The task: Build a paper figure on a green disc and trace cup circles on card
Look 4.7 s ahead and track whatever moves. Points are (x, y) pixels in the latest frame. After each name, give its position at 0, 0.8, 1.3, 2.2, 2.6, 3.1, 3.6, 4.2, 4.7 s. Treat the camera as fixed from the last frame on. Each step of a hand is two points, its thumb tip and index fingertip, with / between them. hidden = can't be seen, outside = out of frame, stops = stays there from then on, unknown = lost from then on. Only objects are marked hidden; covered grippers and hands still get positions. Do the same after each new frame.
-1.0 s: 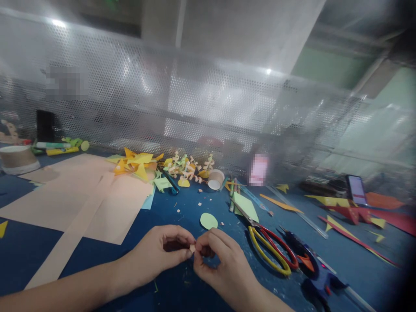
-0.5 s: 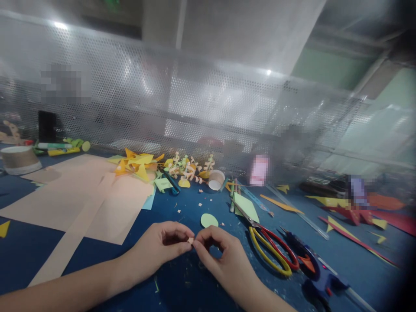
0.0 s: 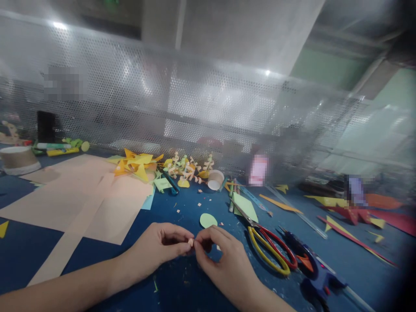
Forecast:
tiny peach paper star: (191, 242) (190, 241) (191, 243) (191, 242) (194, 250) (190, 239) (191, 244) (192, 243) (188, 254)
left hand: (193, 248)/(196, 243) (190, 247)/(191, 244) (191, 247)/(193, 245) (189, 246)/(192, 244) (192, 257)/(198, 255) (189, 245)/(192, 241) (190, 250)/(194, 247) (188, 241)/(193, 243) (178, 254)/(187, 259)
right hand: (200, 243)/(197, 250) (200, 244)/(197, 250) (203, 244)/(197, 249) (201, 245)/(196, 249) (205, 252)/(200, 256) (202, 243)/(198, 247) (201, 247)/(197, 251) (203, 245)/(196, 252) (200, 259)/(192, 260)

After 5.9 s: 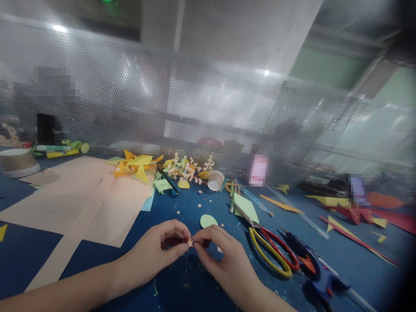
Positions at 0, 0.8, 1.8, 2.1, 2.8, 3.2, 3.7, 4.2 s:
tiny peach paper star: (190, 243) (191, 247) (199, 225) (204, 204) (202, 198) (198, 194) stops
light green paper sheet: (246, 207) (246, 207) (246, 207) (246, 207) (246, 207) (246, 205) (247, 203) (254, 173)
orange paper triangle scrap: (230, 186) (230, 186) (230, 186) (230, 186) (230, 186) (230, 186) (230, 186) (220, 196)
long peach paper strip: (74, 232) (74, 232) (74, 232) (74, 232) (84, 230) (59, 230) (38, 232) (38, 232)
left hand: (189, 246)/(192, 243) (188, 250)/(193, 250) (183, 239)/(190, 239) (173, 221)/(178, 224) (113, 181)/(110, 174) (102, 180)/(110, 172) (120, 176)/(120, 172) (139, 181)/(142, 174)
right hand: (200, 243)/(193, 247) (203, 248)/(196, 254) (207, 228)/(203, 233) (210, 204)/(209, 209) (206, 200)/(204, 203) (219, 189)/(216, 187) (243, 195)/(243, 197) (257, 166)/(264, 160)

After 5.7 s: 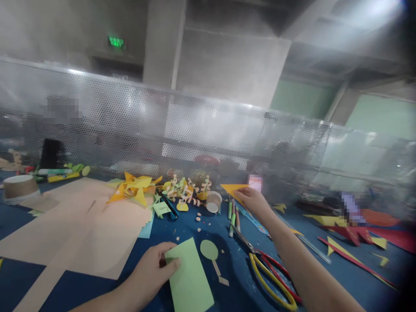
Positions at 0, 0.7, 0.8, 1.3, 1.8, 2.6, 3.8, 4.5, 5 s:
light green paper sheet: (188, 277) (180, 245) (180, 244) (173, 247) (170, 248) (172, 251) stops
orange paper triangle scrap: (234, 191) (229, 208) stops
left hand: (186, 261)/(185, 262) (175, 234)/(174, 232) (176, 236)/(178, 233) (181, 245)/(186, 240) (186, 249)/(188, 245) (187, 255)/(189, 253) (185, 256)/(187, 255) (184, 253)/(185, 255) (183, 254)/(186, 249)
right hand: (229, 194)/(228, 195) (193, 250)/(195, 261) (194, 248)/(193, 259) (197, 249)/(198, 253) (202, 242)/(195, 251) (195, 251)/(194, 263) (194, 252)/(194, 264) (194, 254)/(194, 263) (192, 259)/(204, 266)

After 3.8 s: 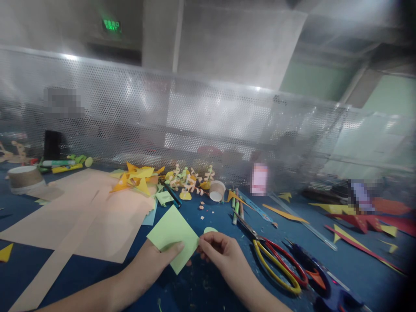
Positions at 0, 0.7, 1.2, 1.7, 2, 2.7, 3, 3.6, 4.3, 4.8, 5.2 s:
light green paper sheet: (174, 237) (172, 237) (174, 238) (173, 238) (173, 238) (173, 239) (175, 245) (185, 226) (184, 229) (186, 232) (187, 232)
left hand: (187, 242)/(189, 241) (186, 239)/(188, 242) (185, 241)/(188, 235) (185, 240)/(187, 238) (186, 240)/(187, 237) (185, 242)/(188, 235) (183, 244)/(185, 242) (198, 259)/(198, 242) (193, 257)/(192, 252) (195, 261)/(193, 255) (194, 257)/(191, 254)
right hand: (197, 238)/(197, 249) (196, 240)/(197, 248) (195, 245)/(206, 252) (193, 241)/(196, 251) (194, 241)/(196, 250) (193, 244)/(200, 254) (189, 258)/(199, 263) (197, 243)/(207, 252) (193, 249)/(204, 261) (194, 247)/(202, 263) (190, 247)/(200, 264)

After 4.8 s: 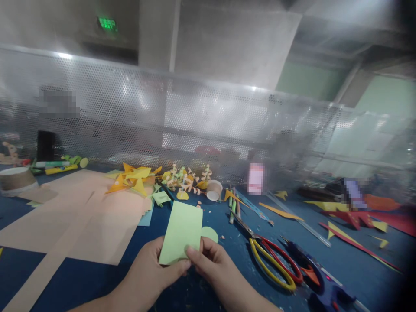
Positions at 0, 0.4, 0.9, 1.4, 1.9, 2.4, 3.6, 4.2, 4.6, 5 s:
left hand: (190, 261)/(189, 256) (190, 257)/(186, 255) (187, 257)/(185, 251) (187, 254)/(184, 248) (187, 256)/(187, 246) (185, 254)/(186, 251) (188, 256)/(187, 252) (187, 239)/(188, 254) (192, 260)/(190, 252) (190, 256)/(189, 253)

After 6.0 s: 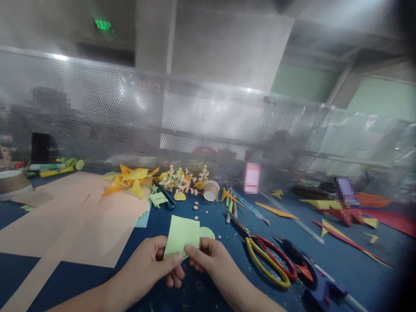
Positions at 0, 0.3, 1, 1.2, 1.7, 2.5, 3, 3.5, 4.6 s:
light green paper sheet: (183, 237) (182, 238) (182, 242) (181, 241) (181, 245) (180, 244) (180, 244) (180, 249) (181, 250)
left hand: (187, 254)/(184, 261) (187, 258)/(185, 263) (190, 270)/(190, 275) (190, 263)/(190, 272) (188, 269)/(191, 273) (187, 267)/(187, 272) (188, 260)/(186, 279) (189, 266)/(187, 273) (189, 265)/(183, 277)

